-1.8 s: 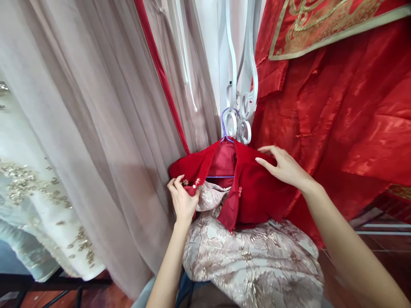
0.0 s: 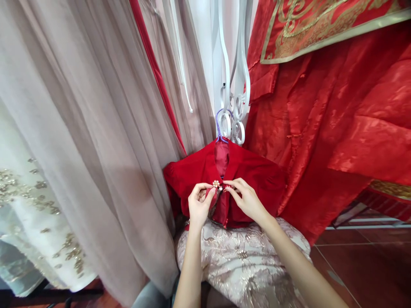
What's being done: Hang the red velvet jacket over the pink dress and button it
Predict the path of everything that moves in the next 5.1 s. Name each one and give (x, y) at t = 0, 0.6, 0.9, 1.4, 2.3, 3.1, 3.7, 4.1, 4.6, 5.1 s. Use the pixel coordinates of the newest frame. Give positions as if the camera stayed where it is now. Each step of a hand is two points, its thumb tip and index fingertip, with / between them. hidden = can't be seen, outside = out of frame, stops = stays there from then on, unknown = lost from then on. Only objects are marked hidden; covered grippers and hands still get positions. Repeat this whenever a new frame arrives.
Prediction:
left hand: (216, 189)/(211, 188) (223, 191)/(218, 189) (217, 188)/(212, 188) (222, 192)/(218, 188) (220, 190)/(219, 185) (209, 187)/(216, 192) (206, 204)/(219, 207) (215, 214)/(215, 212) (207, 207)/(206, 207) (200, 198)/(195, 199)
right hand: (228, 188)/(221, 183) (226, 188)/(219, 186) (225, 188)/(218, 186) (225, 187)/(219, 185) (224, 185)/(218, 180) (221, 212)/(224, 214) (225, 222)/(229, 220) (222, 219)/(224, 218) (222, 218)/(226, 216) (212, 208)/(208, 207)

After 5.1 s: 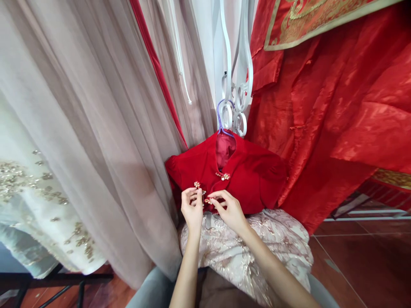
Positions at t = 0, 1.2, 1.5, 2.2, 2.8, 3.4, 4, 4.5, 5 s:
left hand: (202, 190)/(196, 191) (201, 189)/(199, 186) (194, 196)/(194, 196) (203, 211)/(203, 207) (203, 210)/(202, 206) (202, 211)/(203, 207) (204, 212)/(203, 208) (204, 213)/(204, 210) (167, 210)/(167, 208)
right hand: (213, 200)/(209, 199) (205, 187)/(202, 183) (216, 200)/(213, 200) (209, 209)/(209, 208) (208, 209)/(202, 201) (209, 209)/(203, 200) (207, 209)/(202, 200) (209, 209)/(202, 201) (253, 198)/(255, 194)

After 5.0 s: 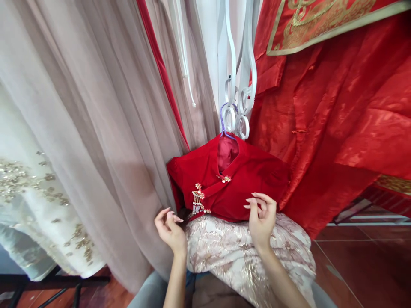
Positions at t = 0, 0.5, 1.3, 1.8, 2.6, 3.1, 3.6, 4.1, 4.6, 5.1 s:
left hand: (168, 213)/(168, 210) (206, 215)/(205, 210) (206, 213)/(205, 214) (198, 195)/(199, 194) (195, 193)/(190, 190) (225, 182)/(225, 176) (226, 181)/(224, 180) (227, 178)/(227, 178) (225, 176)/(225, 177) (223, 176)/(223, 176)
right hand: (255, 201)/(258, 197) (213, 214)/(210, 206) (210, 213)/(209, 209) (216, 219)/(214, 219) (222, 228)/(221, 230) (231, 233)/(228, 236) (231, 232)/(229, 235) (230, 231)/(229, 233) (230, 235)/(228, 237) (229, 236)/(227, 238)

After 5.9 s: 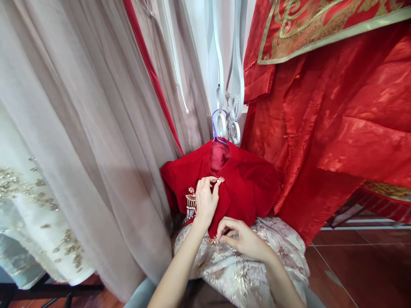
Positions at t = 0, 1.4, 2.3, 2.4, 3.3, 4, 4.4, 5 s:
red velvet jacket: (223, 183) (218, 167) hidden hidden (213, 185) stops
pink brocade dress: (241, 260) (241, 260) (236, 240) (237, 240) (237, 241) (238, 250) (238, 245) (236, 246)
left hand: (218, 183)/(217, 183) (179, 178)/(172, 156) unknown
right hand: (219, 240)/(218, 242) (238, 172)/(250, 160) (241, 158)/(248, 167) (242, 159)/(250, 166) (264, 161)/(263, 160) (284, 177)/(283, 177) (283, 171)/(284, 172) (286, 169)/(288, 169)

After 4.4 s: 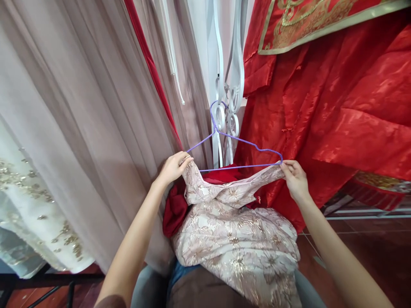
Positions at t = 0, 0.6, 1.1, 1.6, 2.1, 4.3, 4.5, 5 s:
red velvet jacket: (212, 176) (212, 176) (212, 176) (212, 176) (212, 176) (213, 158) stops
left hand: (193, 159)/(192, 163) (189, 158)/(188, 161) (190, 159)/(189, 162) (180, 163)/(179, 164) (160, 170)/(160, 170) (175, 158)/(173, 159) (179, 144)/(177, 149) (182, 154)/(176, 154)
right hand: (280, 165)/(280, 165) (283, 162)/(284, 163) (274, 155)/(275, 155) (253, 154)/(252, 154) (253, 153)/(251, 153) (254, 140)/(252, 141) (248, 139)/(252, 138) (270, 146)/(265, 141)

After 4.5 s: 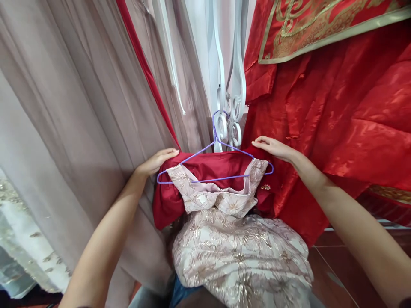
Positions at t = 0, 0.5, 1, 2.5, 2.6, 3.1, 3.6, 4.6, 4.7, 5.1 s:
red velvet jacket: (216, 170) (218, 172) (221, 172) (225, 185) stops
left hand: (180, 153)/(178, 158) (183, 163)/(177, 163) (175, 169)/(170, 166) (216, 190)/(213, 189) (217, 191)/(214, 189) (216, 195)/(219, 189) (219, 190)/(217, 192) (217, 191)/(215, 197) (219, 190)/(219, 194) (220, 191)/(225, 191)
right hand: (252, 147)/(255, 145) (275, 153)/(269, 148) (276, 151)/(276, 146) (226, 193)/(225, 184) (226, 193)/(222, 185) (225, 191)/(222, 186) (224, 188)/(220, 183) (224, 188)/(219, 185) (225, 190)/(223, 182) (237, 206)/(239, 215)

